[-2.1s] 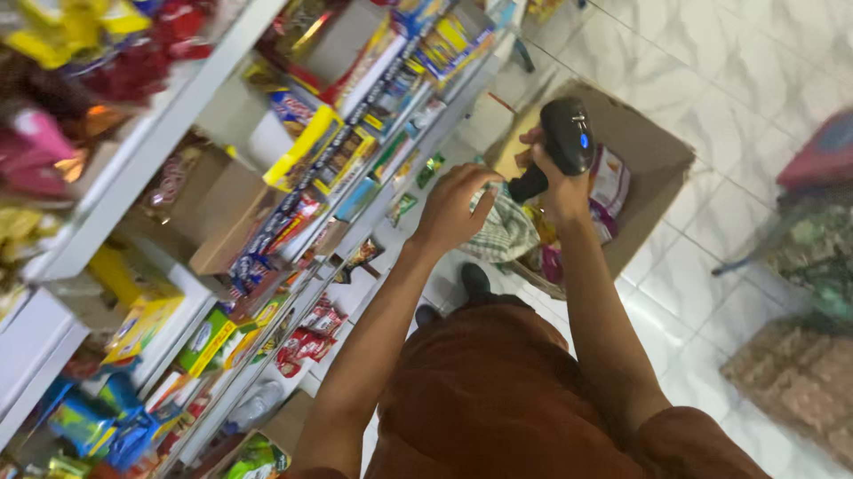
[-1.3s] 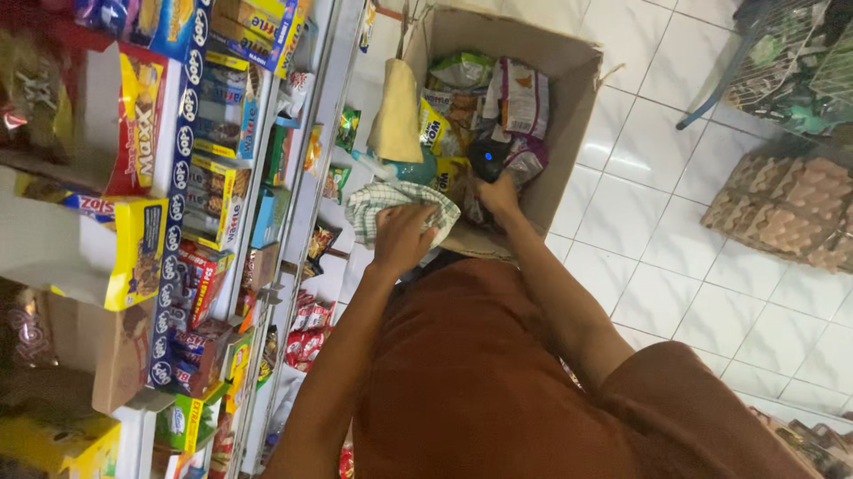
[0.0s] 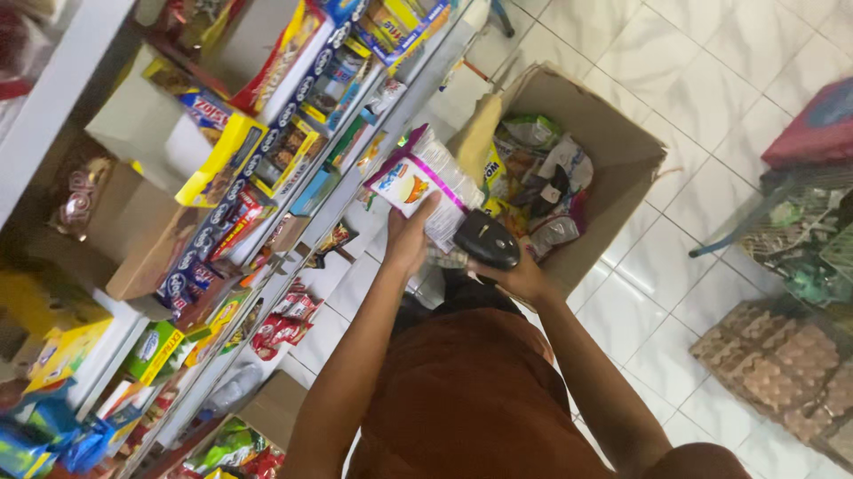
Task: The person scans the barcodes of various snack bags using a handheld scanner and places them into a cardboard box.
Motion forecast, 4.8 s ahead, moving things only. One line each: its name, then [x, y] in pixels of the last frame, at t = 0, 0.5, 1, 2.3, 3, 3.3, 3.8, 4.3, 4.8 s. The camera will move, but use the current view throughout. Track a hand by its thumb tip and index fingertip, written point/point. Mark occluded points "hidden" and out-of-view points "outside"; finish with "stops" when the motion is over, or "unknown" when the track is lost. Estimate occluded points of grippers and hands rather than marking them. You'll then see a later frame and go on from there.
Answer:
black handheld barcode scanner: [488, 241] [442, 225] [374, 319] [468, 271] [479, 251] [502, 285] [519, 274] [490, 249] [483, 207]
purple Tic Tac snack bag: [426, 184] [372, 273] [354, 286] [392, 268] [420, 255] [418, 215] [441, 226] [449, 272] [425, 246]
green and white checked cloth: [433, 266] [430, 219] [354, 292] [445, 280] [451, 249] [465, 236] [480, 254] [496, 278] [470, 207]
left hand: [436, 198]/[428, 179] [363, 284]/[341, 265] [360, 326]/[335, 290] [338, 302]/[351, 273] [411, 247]/[435, 236] [430, 220]/[461, 201] [446, 231]/[463, 217] [421, 277]/[426, 262] [405, 269]/[393, 256]
right hand: [474, 269]/[476, 240] [451, 244]/[453, 220] [377, 332]/[381, 299] [444, 298]/[448, 266] [457, 274]/[458, 238] [476, 300]/[486, 234] [499, 291]/[496, 241] [497, 269]/[490, 228] [487, 228]/[491, 205]

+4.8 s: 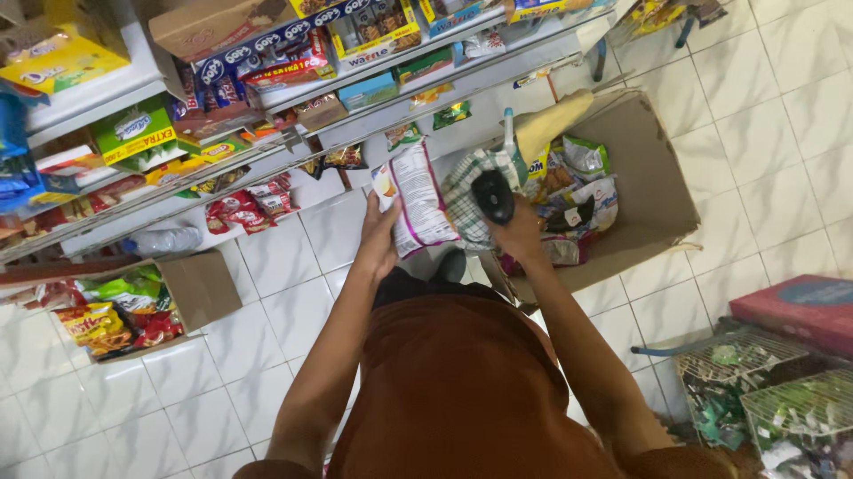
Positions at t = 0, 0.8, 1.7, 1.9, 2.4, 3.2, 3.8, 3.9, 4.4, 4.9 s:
black handheld barcode scanner: [493, 197] [490, 183] [412, 246] [400, 245] [329, 189] outside hidden hidden hidden hidden
purple Tic Tac snack bag: [414, 200] [398, 181] [352, 163] [342, 162] [256, 142] hidden hidden hidden hidden hidden
green and white checked cloth: [469, 197] [465, 223] [464, 211] stops
left hand: [399, 201]/[392, 184] [397, 208]/[381, 179] [364, 193]/[336, 163] [355, 192]/[327, 164] [244, 213]/[230, 181] unknown
right hand: [485, 217]/[501, 201] [463, 204]/[471, 188] [402, 270]/[410, 246] [392, 270]/[397, 247] [298, 222]/[318, 197] outside unknown

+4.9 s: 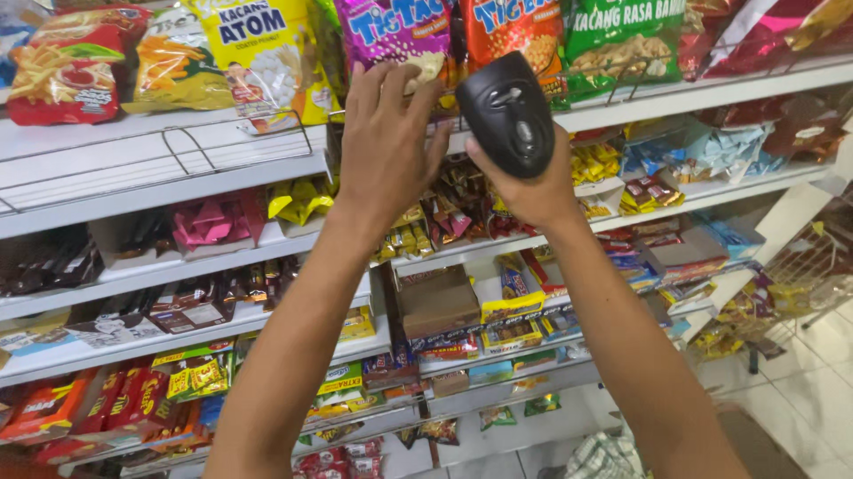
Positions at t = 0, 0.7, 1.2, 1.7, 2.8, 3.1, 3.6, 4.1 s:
black handheld barcode scanner: [508, 116] [645, 395] [630, 468] [641, 475] [667, 457] [631, 441] [591, 415] [522, 411]
black Tic Tac snack bag: [696, 475] [696, 475] [696, 475] [696, 475] [675, 413] [648, 397] [510, 403] [445, 426]
left hand: [447, 125]/[437, 81] [604, 415]/[615, 394] [603, 472]/[600, 456] [621, 474]/[625, 462] [643, 467]/[642, 410] [623, 437]/[602, 386] [482, 401]/[493, 396] [456, 451]/[445, 426]
right hand: [470, 145]/[482, 115] [617, 399]/[625, 392] outside/[620, 472] outside/[640, 473] [643, 451]/[648, 452] [612, 446]/[624, 428] [566, 425]/[574, 412] [494, 428]/[502, 408]

